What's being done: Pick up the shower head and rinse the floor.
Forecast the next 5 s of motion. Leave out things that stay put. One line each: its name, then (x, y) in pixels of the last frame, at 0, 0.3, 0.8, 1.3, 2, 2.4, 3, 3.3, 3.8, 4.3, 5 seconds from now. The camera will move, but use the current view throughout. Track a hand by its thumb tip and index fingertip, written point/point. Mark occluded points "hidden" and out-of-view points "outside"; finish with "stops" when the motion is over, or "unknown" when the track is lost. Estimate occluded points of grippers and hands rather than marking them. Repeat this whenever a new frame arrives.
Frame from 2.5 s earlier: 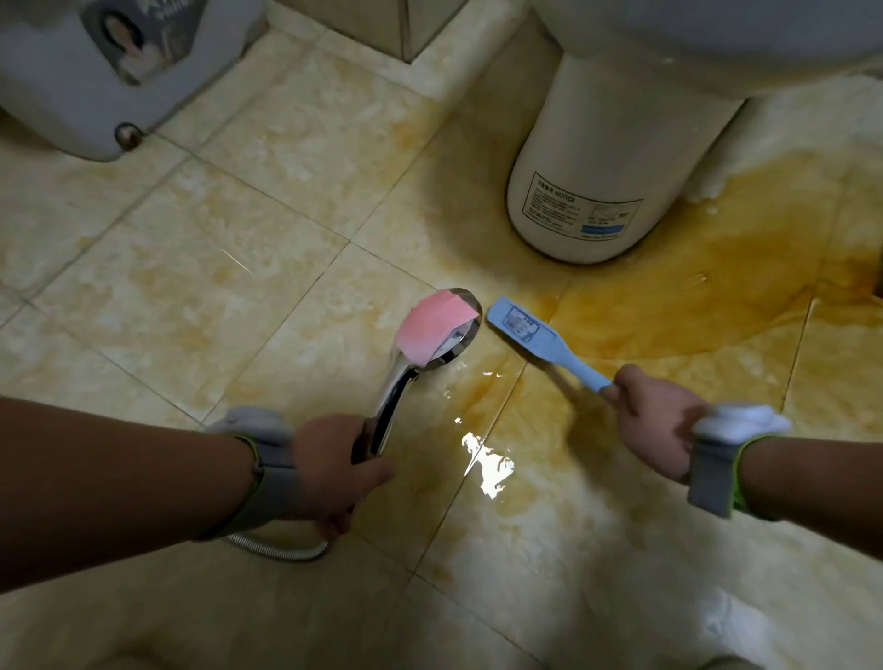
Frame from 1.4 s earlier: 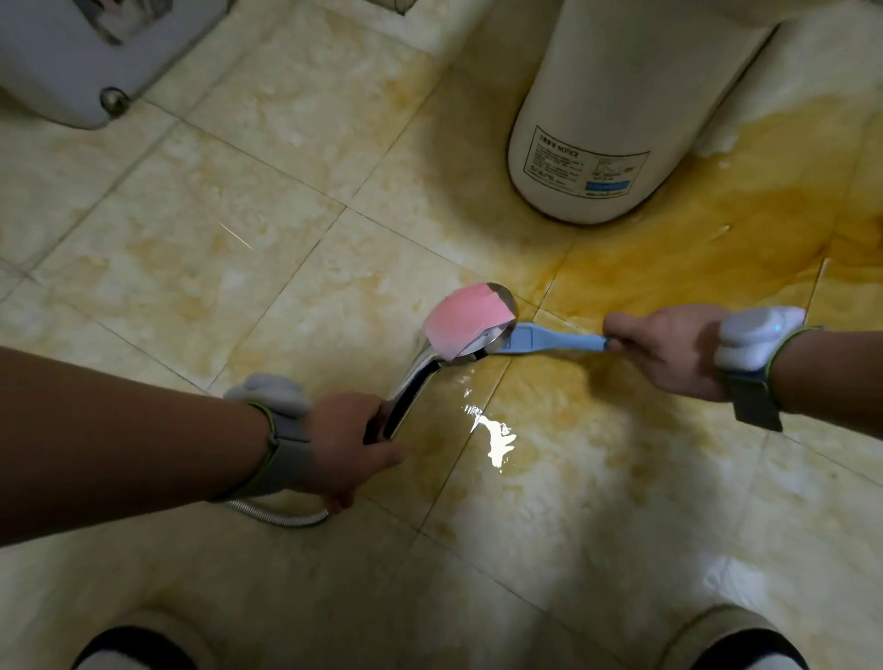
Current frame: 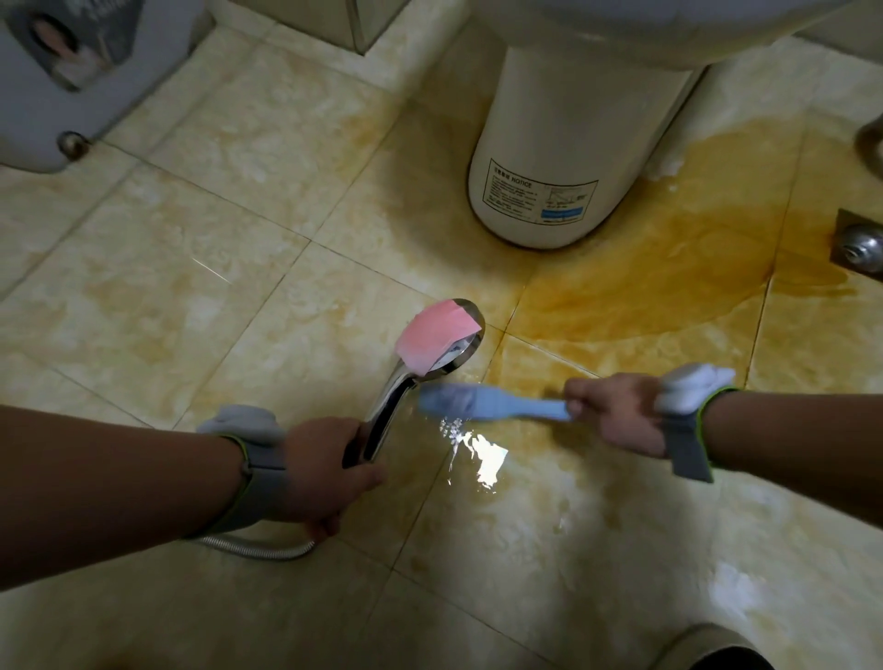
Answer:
chrome shower head with pink patch: (408, 373) (414, 360) (418, 316) (406, 288) (431, 309) (428, 387) (407, 402) (332, 435) (331, 462) (361, 457) (288, 440)
light blue scrub brush: (497, 403) (526, 318) (521, 287) (506, 255) (566, 289) (484, 447) (485, 442) (429, 473) (427, 487) (561, 418) (435, 418)
left hand: (389, 467)/(371, 471) (396, 454)/(381, 455) (419, 409)/(396, 421) (413, 371)/(391, 392) (430, 395)/(406, 412) (413, 488)/(398, 482) (374, 507)/(366, 496) (302, 544)/(308, 526) (300, 568)/(308, 537) (322, 558)/(330, 528) (262, 552)/(266, 533)
right hand: (568, 405)/(567, 411) (573, 344)/(586, 358) (565, 312)/(575, 325) (537, 282)/(547, 296) (590, 337)/(601, 338) (539, 462)/(554, 463) (546, 457)/(566, 464) (496, 483)/(523, 496) (492, 507)/(512, 518) (607, 479)/(623, 499) (491, 447)/(509, 467)

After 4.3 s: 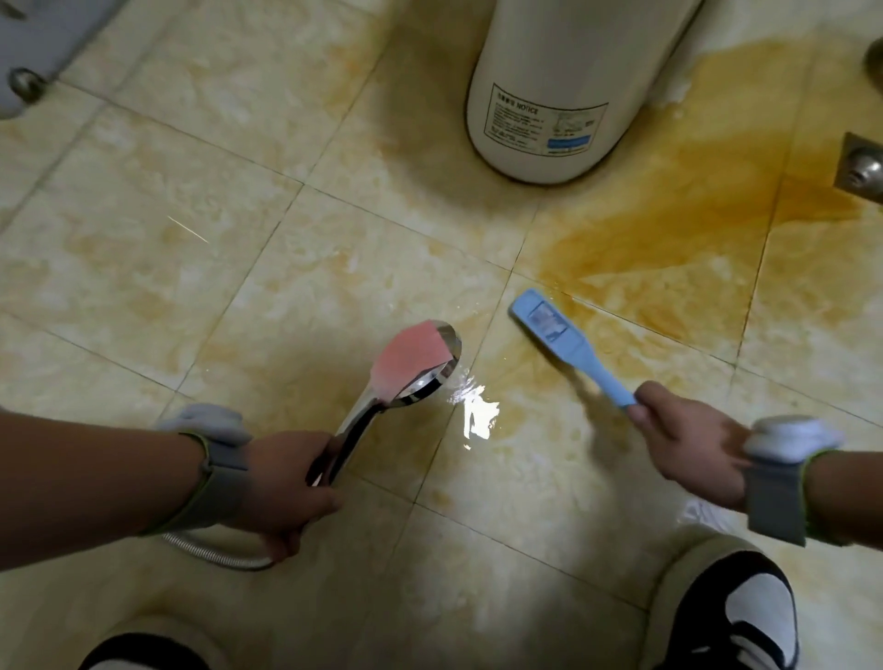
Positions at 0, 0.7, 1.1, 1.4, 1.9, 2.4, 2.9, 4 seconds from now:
chrome shower head with pink patch: (377, 399) (302, 387) (236, 406) (296, 395) (427, 344) (488, 341) (532, 321) (522, 239)
light blue scrub brush: (574, 349) (450, 356) (329, 412) (457, 346) (582, 310) (614, 322) (667, 312) (584, 256)
left hand: (349, 494)/(352, 468) (288, 493)/(290, 476) (215, 526)/(227, 493) (261, 499)/(275, 465) (396, 439)/(400, 411) (475, 439)/(468, 413) (515, 414)/(505, 397) (520, 338)/(508, 339)
right hand: (621, 403)/(637, 420) (506, 381)/(526, 397) (396, 425)/(414, 431) (513, 374)/(527, 391) (628, 353)/(646, 372) (676, 350)/(687, 364) (728, 355)/(744, 373) (629, 286)/(628, 311)

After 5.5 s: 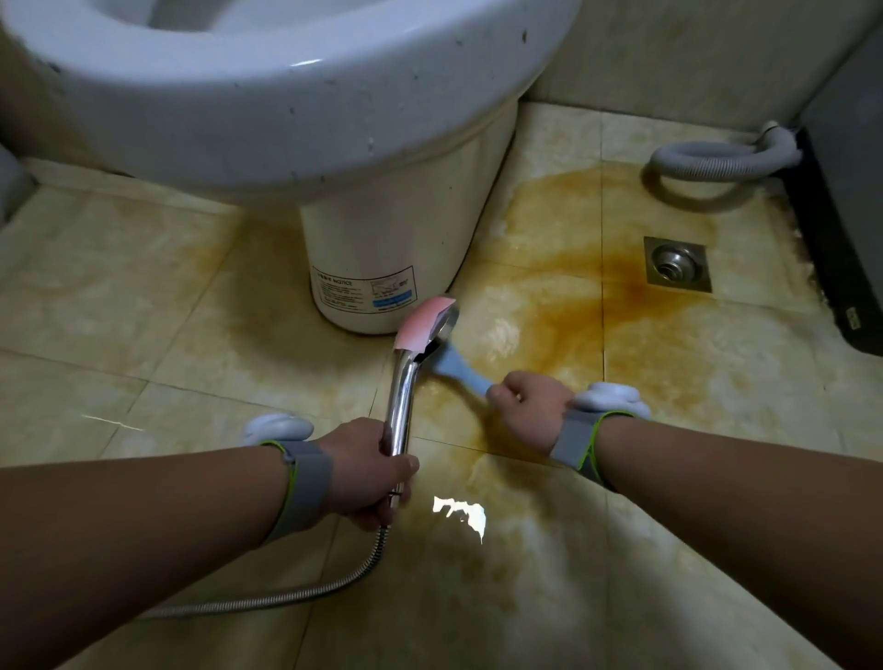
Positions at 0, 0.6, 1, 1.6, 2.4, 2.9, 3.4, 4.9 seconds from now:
chrome shower head with pink patch: (407, 358) (392, 370) (411, 370) (438, 385) (468, 420) (491, 395) (505, 366) (497, 301)
light blue scrub brush: (458, 369) (421, 431) (571, 332) (517, 389) (568, 434) (578, 453) (576, 403) (539, 331)
left hand: (417, 453)/(406, 468) (403, 468)/(394, 481) (423, 470)/(412, 479) (446, 489)/(431, 502) (474, 534)/(460, 549) (498, 504)/(483, 512) (513, 465)/(493, 473) (500, 375)/(493, 391)
right hand: (495, 383)/(503, 400) (480, 434)/(491, 451) (601, 372)/(599, 380) (562, 409)/(568, 425) (638, 441)/(644, 461) (647, 448)/(659, 473) (641, 405)/(649, 426) (589, 345)/(591, 367)

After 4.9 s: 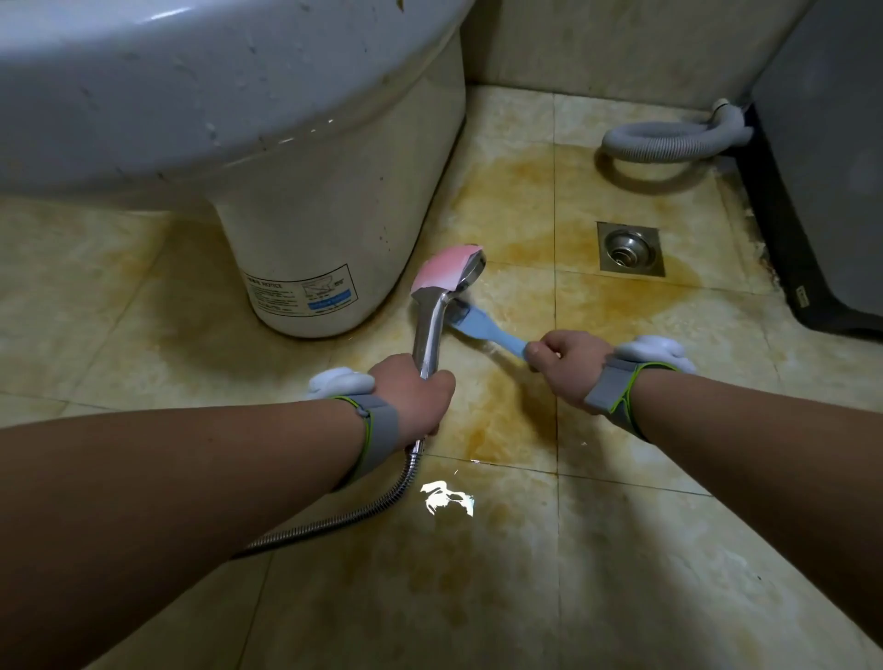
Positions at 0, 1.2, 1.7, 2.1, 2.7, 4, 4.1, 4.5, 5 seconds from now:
chrome shower head with pink patch: (432, 298) (447, 274) (464, 349) (464, 380) (493, 385) (475, 379) (472, 380) (432, 371) (375, 354)
light blue scrub brush: (483, 327) (593, 276) (512, 391) (525, 453) (577, 463) (633, 336) (569, 349) (575, 320) (436, 342)
left hand: (439, 376)/(433, 393) (462, 338)/(437, 362) (445, 433)/(431, 448) (462, 458)/(440, 485) (489, 464)/(462, 493) (473, 462)/(445, 484) (470, 462)/(441, 484) (432, 456)/(406, 481) (386, 441)/(355, 466)
right hand: (533, 340)/(538, 361) (597, 317)/(593, 339) (574, 400)/(581, 426) (588, 457)/(598, 488) (649, 461)/(670, 497) (685, 356)/(681, 385) (627, 374)/(622, 399) (610, 340)/(613, 375) (488, 350)/(488, 374)

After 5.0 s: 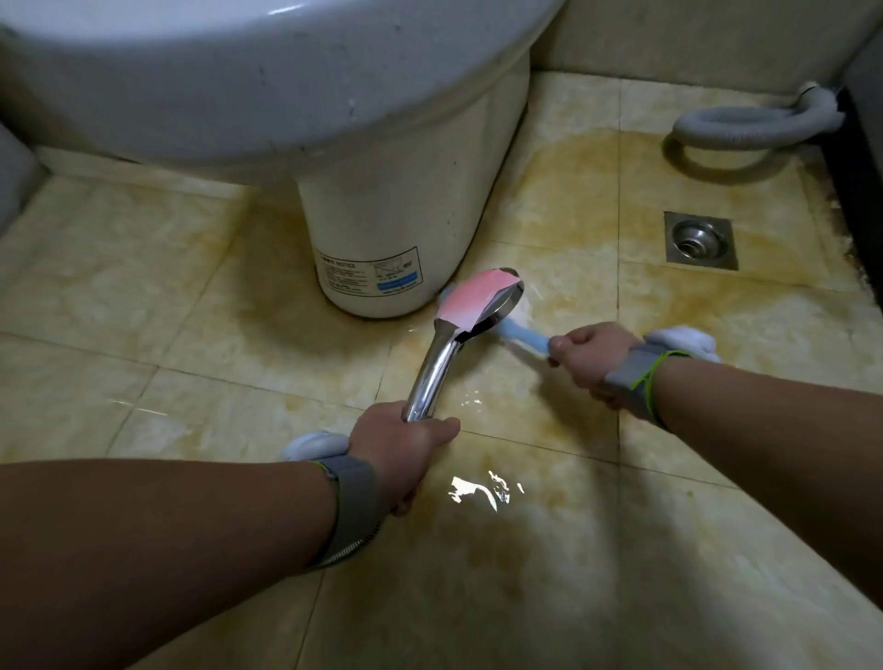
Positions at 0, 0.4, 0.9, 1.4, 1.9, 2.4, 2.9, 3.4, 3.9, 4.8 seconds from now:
chrome shower head with pink patch: (450, 333) (476, 321) (532, 346) (600, 358) (614, 357) (614, 350) (634, 298) (652, 253) (668, 232) (705, 255)
light blue scrub brush: (502, 326) (492, 361) (557, 382) (650, 450) (699, 390) (679, 420) (692, 360) (683, 306) (713, 288) (753, 279)
left hand: (457, 417)/(429, 438) (480, 406)/(451, 423) (530, 431)/(502, 443) (587, 441)/(563, 453) (602, 441)/(575, 451) (605, 434)/(579, 445) (624, 383)/(606, 391) (643, 334)/(619, 338) (661, 286)/(636, 298) (690, 309)/(660, 328)
right hand: (555, 336)/(553, 360) (556, 363)/(559, 383) (626, 393)/(628, 418) (735, 465)/(740, 489) (780, 419)/(771, 442) (764, 425)/(767, 450) (777, 364)/(771, 388) (753, 319)/(741, 340) (783, 307)/(768, 333) (805, 299)/(786, 330)

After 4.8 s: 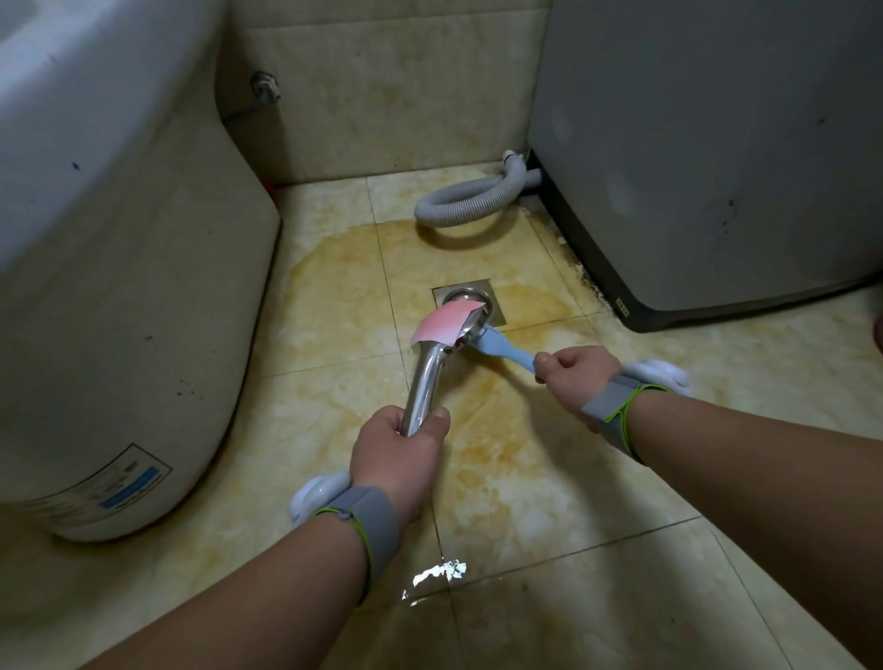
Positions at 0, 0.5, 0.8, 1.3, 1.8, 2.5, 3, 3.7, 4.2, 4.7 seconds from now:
chrome shower head with pink patch: (435, 349) (447, 366) (458, 372) (461, 371) (440, 370) (430, 387) (460, 512) (458, 427) (442, 392) (444, 380)
light blue scrub brush: (497, 345) (532, 419) (519, 401) (503, 384) (561, 325) (507, 348) (557, 444) (559, 423) (541, 350) (541, 336)
left hand: (441, 405)/(423, 435) (453, 426)/(430, 457) (463, 432)/(444, 460) (467, 430)/(446, 459) (451, 428)/(434, 457) (429, 474)/(413, 489) (437, 582)/(396, 612) (458, 501)/(425, 523) (455, 463)/(429, 485) (465, 454)/(442, 474)
right hand: (539, 353)/(541, 381) (598, 407)/(614, 434) (580, 395)/(588, 422) (559, 382)/(561, 416) (565, 361)/(566, 372) (557, 367)/(556, 401) (625, 450)/(629, 478) (627, 415)/(629, 444) (590, 364)/(583, 396) (566, 371)/(563, 386)

